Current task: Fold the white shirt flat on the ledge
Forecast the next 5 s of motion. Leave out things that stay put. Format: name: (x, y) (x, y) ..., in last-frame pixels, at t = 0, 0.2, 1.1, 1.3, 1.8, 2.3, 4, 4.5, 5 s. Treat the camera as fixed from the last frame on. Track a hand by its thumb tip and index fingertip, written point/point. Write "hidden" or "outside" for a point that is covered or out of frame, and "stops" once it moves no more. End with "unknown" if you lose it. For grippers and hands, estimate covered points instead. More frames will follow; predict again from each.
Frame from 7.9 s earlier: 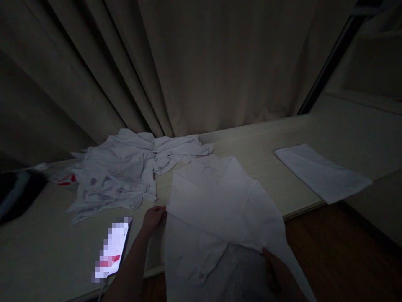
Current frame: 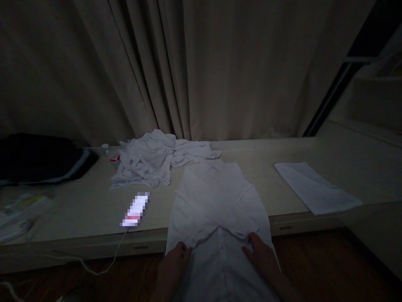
left hand: (189, 247)/(187, 253) (192, 251)/(190, 252) (191, 247)/(189, 243) (191, 246)/(189, 247) (193, 246)/(189, 246) (193, 245)/(190, 238) unknown
right hand: (247, 246)/(248, 242) (249, 242)/(248, 243) (245, 241)/(246, 234) (247, 241)/(246, 236) (248, 242)/(246, 236) (248, 242)/(246, 236) (240, 301)/(232, 289) (235, 293)/(229, 284) (244, 291)/(236, 289)

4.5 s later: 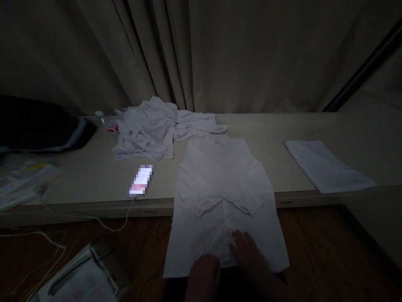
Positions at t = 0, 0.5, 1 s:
left hand: (214, 267)/(216, 270) (221, 257)/(223, 255) (225, 265)/(225, 263)
right hand: (235, 253)/(230, 246) (243, 252)/(236, 250) (238, 254)/(236, 256)

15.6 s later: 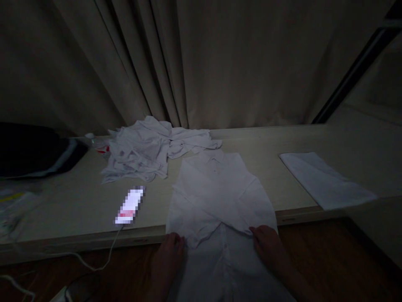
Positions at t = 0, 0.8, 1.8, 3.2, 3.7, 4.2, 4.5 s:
white button-up shirt: (222, 226) (222, 228) (223, 227) hidden hidden (221, 222) (223, 200)
left hand: (182, 239)/(181, 245) (189, 246)/(189, 243) (193, 244)/(191, 240) unknown
right hand: (257, 238)/(250, 231) (202, 246)/(199, 244) (200, 231)/(205, 241) unknown

